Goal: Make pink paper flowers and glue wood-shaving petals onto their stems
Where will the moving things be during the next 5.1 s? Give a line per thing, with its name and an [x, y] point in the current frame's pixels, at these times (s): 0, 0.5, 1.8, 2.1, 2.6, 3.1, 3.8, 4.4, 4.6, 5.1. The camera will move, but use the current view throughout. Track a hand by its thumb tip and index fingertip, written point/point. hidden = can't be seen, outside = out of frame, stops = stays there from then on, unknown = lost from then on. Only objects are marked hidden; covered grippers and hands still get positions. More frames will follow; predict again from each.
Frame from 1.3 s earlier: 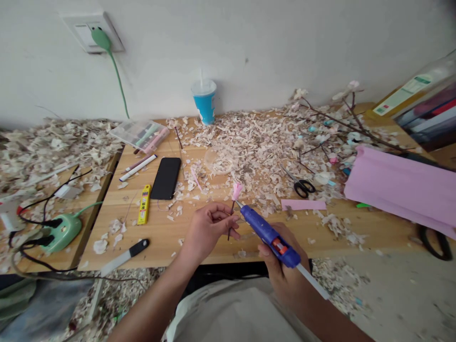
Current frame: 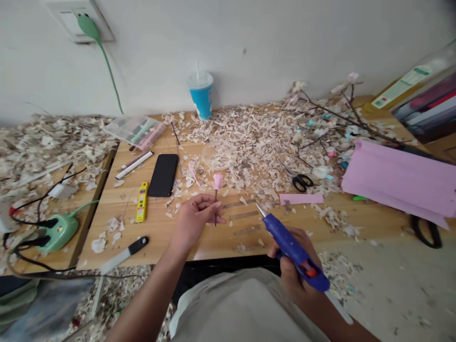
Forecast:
blue hot glue gun: [294, 251] [243, 222] [234, 207] stops
pink paper flower on a twig stem: [217, 184] [202, 179] [217, 182] [220, 183] [232, 185] [263, 218] [266, 257] [268, 261] stops
left hand: [225, 203]/[216, 203] [210, 197]/[203, 198] [224, 205]/[215, 202] [226, 205]/[216, 203] [236, 211]/[226, 208] [228, 219]/[236, 212] [234, 235]/[253, 232] [238, 238]/[257, 236] stops
right hand: [278, 250]/[273, 242] [236, 232]/[236, 223] [263, 245]/[263, 247] [264, 246]/[264, 248] [286, 210]/[284, 205] [283, 212]/[290, 213] [265, 244]/[272, 245] [267, 241]/[269, 246] [265, 242]/[267, 249] [267, 249]/[266, 255]

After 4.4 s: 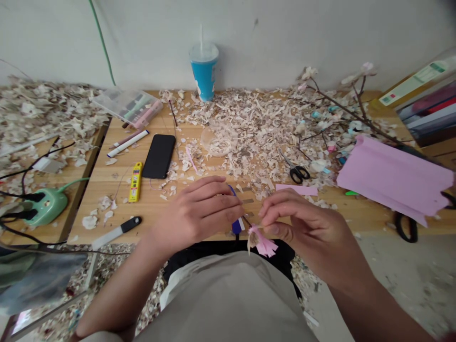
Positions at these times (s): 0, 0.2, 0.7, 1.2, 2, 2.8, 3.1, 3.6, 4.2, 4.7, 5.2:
pink paper flower on a twig stem: [261, 242] [262, 243] [261, 243] [257, 210] [259, 192] [260, 191] [259, 190] [258, 190] [258, 190] [256, 188] [220, 173]
left hand: [233, 220]/[252, 219] [234, 219]/[252, 219] [233, 220]/[250, 218] [223, 205]/[240, 197] [268, 222]/[250, 219] [257, 217]/[249, 216] [258, 217]/[249, 216] [257, 217]/[248, 217] [256, 218]/[246, 216] [251, 213]/[242, 212] [215, 165]/[215, 165]
right hand: [262, 224]/[264, 228] [261, 225]/[261, 231] [261, 232]/[260, 237] [303, 227]/[298, 214] [265, 207]/[270, 193] [266, 206]/[265, 197] [266, 207]/[263, 197] [266, 209]/[264, 199] [266, 209]/[265, 196] [273, 207]/[274, 192] [309, 200]/[301, 201]

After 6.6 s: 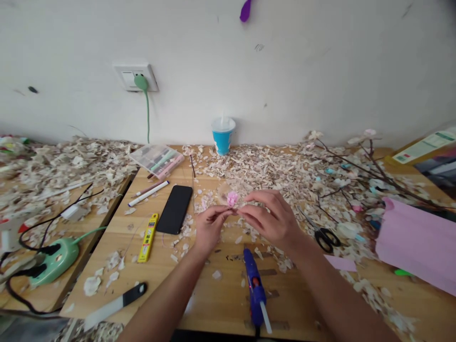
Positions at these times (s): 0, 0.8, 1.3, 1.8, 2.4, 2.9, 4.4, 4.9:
blue hot glue gun: [254, 283] [254, 283] [254, 283] [254, 283] [254, 283] [254, 283] [260, 285] [311, 297]
pink paper flower on a twig stem: [232, 200] [233, 203] [233, 202] [232, 202] [233, 202] [227, 197] [242, 206] [253, 218]
left hand: [231, 212]/[231, 211] [232, 214]/[232, 214] [232, 214]/[231, 213] [232, 214]/[232, 213] [231, 214]/[232, 213] [225, 210]/[225, 207] [229, 215]/[234, 209] [237, 223]/[244, 218]
right hand: [245, 214]/[241, 208] [243, 217]/[241, 213] [239, 220]/[233, 216] [240, 220]/[230, 216] [239, 220]/[229, 215] [289, 248]/[299, 260] [256, 303]/[251, 288] [294, 301]/[295, 287]

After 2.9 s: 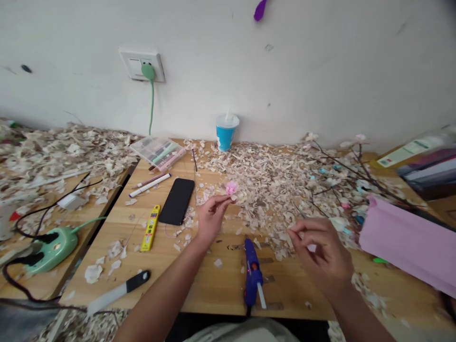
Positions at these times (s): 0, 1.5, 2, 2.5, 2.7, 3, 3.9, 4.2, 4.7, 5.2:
blue hot glue gun: [252, 270] [260, 271] [313, 278] [298, 275] [292, 268] [297, 270] [290, 258] [289, 257] [290, 257] [294, 257]
pink paper flower on a twig stem: [232, 190] [246, 198] [256, 209] [261, 214] [262, 215] [262, 215] [264, 215] stops
left hand: [230, 202]/[229, 199] [234, 206]/[238, 201] [241, 213]/[247, 210] [242, 218]/[251, 211] [243, 219]/[253, 213] stops
right hand: [290, 235]/[300, 245] [256, 286]/[252, 274] [296, 278]/[296, 267] [289, 274]/[290, 262] [284, 270]/[284, 259] [287, 271]/[287, 261] [282, 261]/[285, 262] [281, 261]/[286, 263] [283, 260]/[291, 268] [286, 259]/[296, 272]

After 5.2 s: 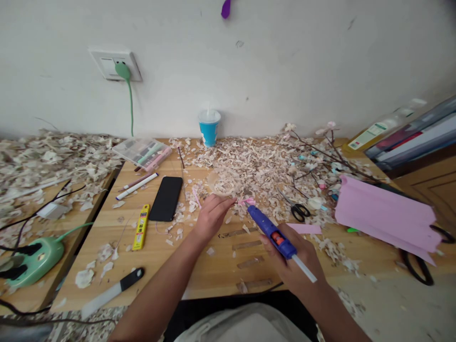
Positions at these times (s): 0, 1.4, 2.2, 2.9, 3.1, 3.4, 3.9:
right hand: [265, 235]/[274, 245] [263, 238]/[266, 241] [261, 240]/[265, 241] [262, 243]/[266, 245] [265, 243]/[267, 242] stops

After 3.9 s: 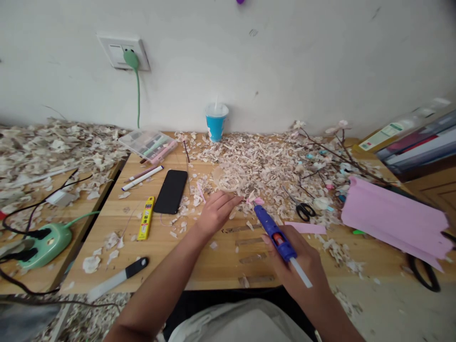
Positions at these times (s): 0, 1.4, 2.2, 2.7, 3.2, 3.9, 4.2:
blue hot glue gun: [275, 234] [292, 245] [236, 251] [247, 264] stops
pink paper flower on a twig stem: [256, 201] [253, 198] [228, 189] [250, 207] [262, 215] [268, 220] [267, 220]
left hand: [233, 205]/[245, 198] [233, 203]/[242, 195] [235, 211]/[230, 212] [260, 229]/[247, 228] [268, 233]/[257, 239] [270, 235]/[264, 243] [268, 236]/[260, 245]
right hand: [269, 238]/[271, 237] [282, 246]/[284, 238] [247, 260]/[241, 245] [279, 264]/[278, 250] [283, 244]/[285, 237] [289, 252]/[291, 240] [287, 258]/[289, 245]

